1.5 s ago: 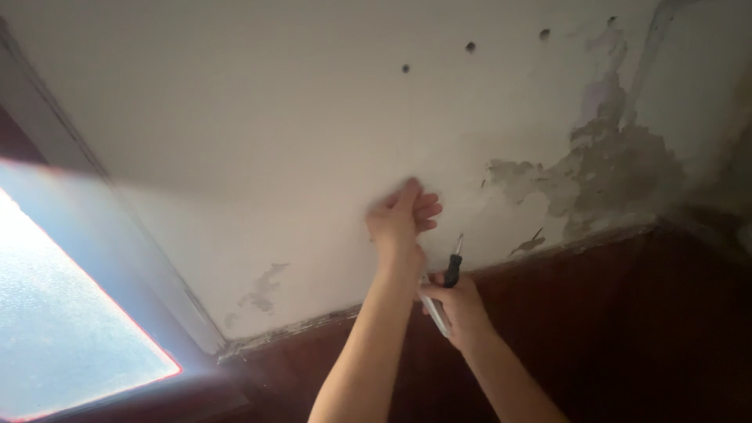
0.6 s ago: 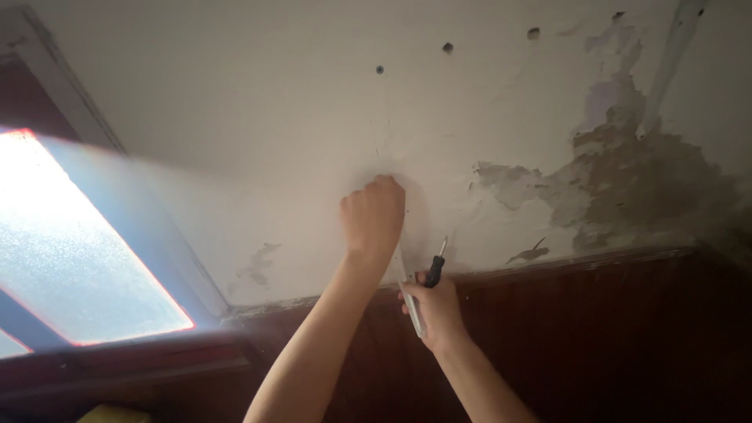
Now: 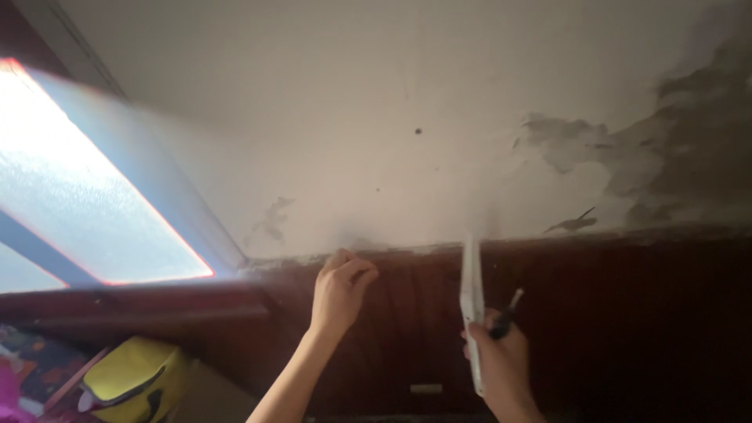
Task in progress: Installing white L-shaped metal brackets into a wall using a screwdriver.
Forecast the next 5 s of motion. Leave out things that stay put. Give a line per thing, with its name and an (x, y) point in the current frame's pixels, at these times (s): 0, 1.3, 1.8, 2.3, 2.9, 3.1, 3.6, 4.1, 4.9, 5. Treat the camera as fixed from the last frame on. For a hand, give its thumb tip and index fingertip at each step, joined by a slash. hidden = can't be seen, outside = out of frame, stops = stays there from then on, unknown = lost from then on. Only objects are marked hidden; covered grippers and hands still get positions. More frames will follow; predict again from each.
white L-shaped metal bracket: (472, 308) (478, 331) (411, 317) (350, 259) (332, 230) (338, 223) (351, 221) (351, 228) (351, 233) (357, 235)
black-handled screwdriver: (502, 323) (514, 356) (480, 282) (420, 154) (402, 142) (408, 145) (448, 184) (434, 150) (442, 162) (454, 197)
left hand: (374, 272)/(371, 266) (439, 177)/(435, 168) (406, 267)/(415, 281) (350, 215)/(368, 229) (334, 185)/(351, 199) (336, 178)/(353, 191) (344, 178)/(362, 194) (345, 180)/(361, 198) (344, 184)/(362, 202) (347, 189)/(362, 208)
right hand: (469, 322)/(472, 312) (479, 354)/(495, 360) (473, 293)/(467, 309) (412, 164)/(426, 158) (397, 149)/(415, 160) (404, 158)/(421, 168) (431, 179)/(439, 190) (416, 140)/(425, 153) (422, 154)/(436, 170) (430, 189)/(444, 210)

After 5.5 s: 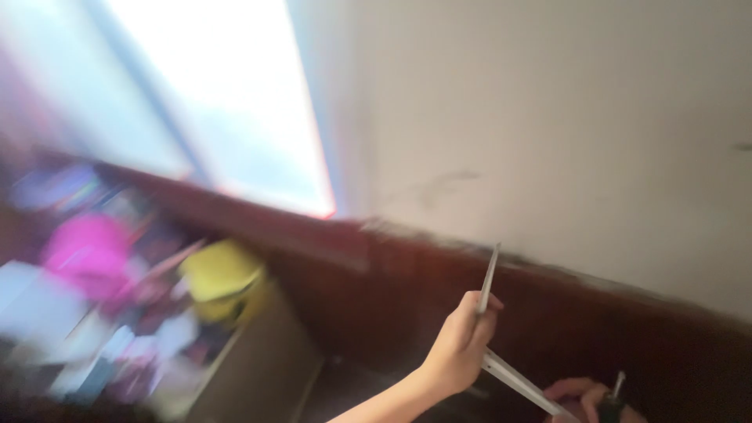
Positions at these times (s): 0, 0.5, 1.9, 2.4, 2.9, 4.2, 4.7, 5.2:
white L-shaped metal bracket: (489, 360) outside hidden hidden hidden hidden hidden hidden
black-handled screwdriver: (611, 404) (444, 421) outside hidden hidden hidden outside outside
left hand: (487, 312)/(495, 307) outside/(275, 405) (333, 311)/(325, 304) outside outside outside outside outside
right hand: (572, 404)/(589, 410) outside outside unknown

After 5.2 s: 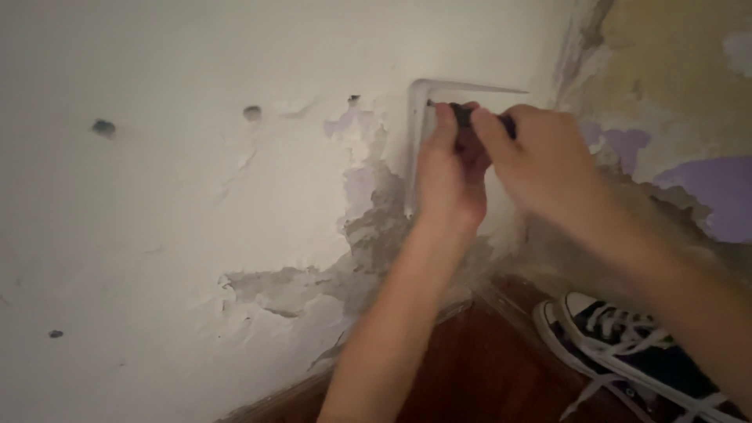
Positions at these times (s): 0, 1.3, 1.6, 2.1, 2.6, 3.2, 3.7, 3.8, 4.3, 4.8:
small dark screw: (430, 103) (410, 101) (411, 99) (395, 102) (402, 107) (393, 110) (396, 108) (401, 111) (399, 110) (403, 115)
left hand: (439, 111)/(472, 115) (451, 114)/(482, 115) (448, 117)/(482, 108) (431, 105)/(461, 106) (433, 102)/(465, 106) (441, 102)/(473, 106) (442, 104)/(469, 99) (449, 106)/(471, 96) (449, 108)/(465, 92) (444, 114)/(464, 93)
right hand: (478, 118)/(498, 134) (486, 122)/(495, 163) (480, 138)/(506, 134) (459, 138)/(490, 134) (478, 152)/(486, 138) (474, 142)/(492, 113) (477, 145)/(483, 110) (483, 139)/(504, 130) (484, 132)/(502, 131) (481, 146)/(489, 123)

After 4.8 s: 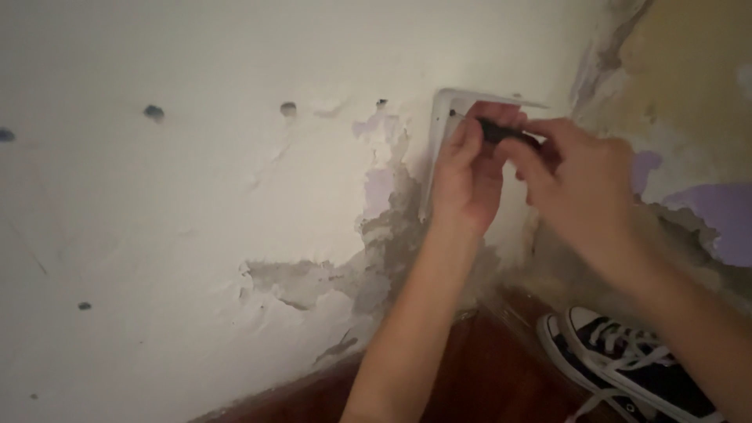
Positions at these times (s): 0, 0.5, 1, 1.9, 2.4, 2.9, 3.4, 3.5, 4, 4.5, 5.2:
black-handled screwdriver: (503, 133) (498, 128) (505, 134) (503, 129) (521, 128) (546, 148) (554, 150) (561, 158) (527, 167) (526, 175) (551, 199)
small dark screw: (452, 113) (453, 108) (457, 110) (460, 108) hidden hidden hidden hidden (460, 105) (469, 109) hidden
left hand: (471, 120)/(491, 101) (474, 119)/(488, 102) (476, 124)/(492, 102) (448, 106)/(470, 103) (449, 106)/(464, 101) (443, 101)/(459, 99) (448, 99)/(459, 100) (448, 100)/(457, 101) (457, 106)/(467, 104) (470, 115)/(480, 116) (406, 234)/(433, 248)
right hand: (508, 151)/(516, 130) (509, 147)/(521, 136) (511, 150)/(536, 138) (513, 158)/(510, 144) (537, 153)/(548, 139) (558, 160)/(581, 143) (566, 160)/(585, 141) (582, 144)/(587, 139) (520, 98)/(535, 106) (520, 101)/(540, 109) (537, 145)/(574, 96)

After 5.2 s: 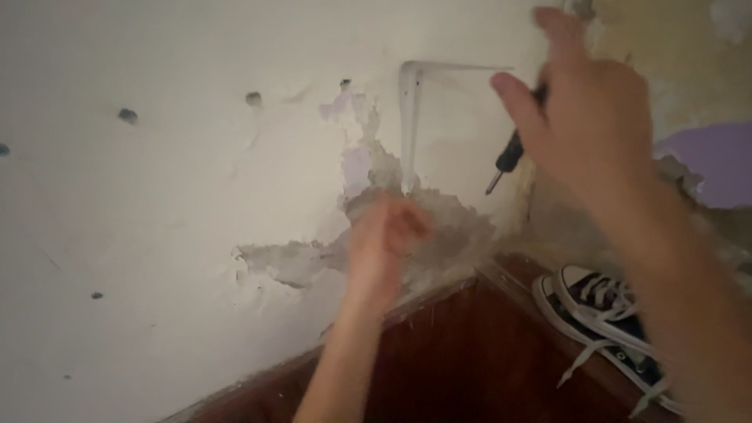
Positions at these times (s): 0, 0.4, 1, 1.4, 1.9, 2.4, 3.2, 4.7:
black-handled screwdriver: (515, 147) (467, 223) (447, 212) (447, 214) (448, 209) (442, 215) (449, 206) (440, 200)
left hand: (385, 201)/(413, 213) (445, 220)/(446, 216) (427, 205)/(422, 213) (424, 204)/(420, 215) (430, 206)/(432, 207) (429, 209)/(443, 206) (428, 200)/(430, 205) (428, 202)/(444, 189)
right hand: (495, 93)/(527, 38) (481, 219)/(488, 219) (452, 221)/(454, 209) (452, 219)/(453, 210) (444, 212)/(439, 217) (443, 228)/(461, 223) (441, 210)/(452, 219) (461, 222)/(463, 205)

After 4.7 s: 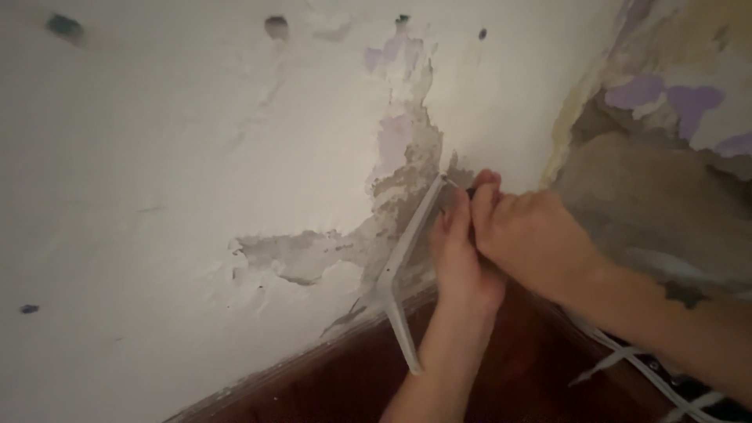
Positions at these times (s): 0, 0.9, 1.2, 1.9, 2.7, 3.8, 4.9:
black-handled screwdriver: (472, 194) (478, 204) (476, 201) (476, 205) (462, 211) (483, 205) (473, 202)
left hand: (461, 196)/(480, 181) (457, 191)/(470, 192) (459, 183)/(476, 175) (450, 186)/(465, 179) (443, 204)/(468, 187) (458, 195)/(460, 199) (448, 186)/(458, 181)
right hand: (497, 222)/(499, 202) (482, 212)/(483, 218) (480, 217)/(491, 211) (484, 231)/(495, 212) (503, 232)/(506, 225) (480, 223)/(497, 224) (486, 205)/(490, 224)

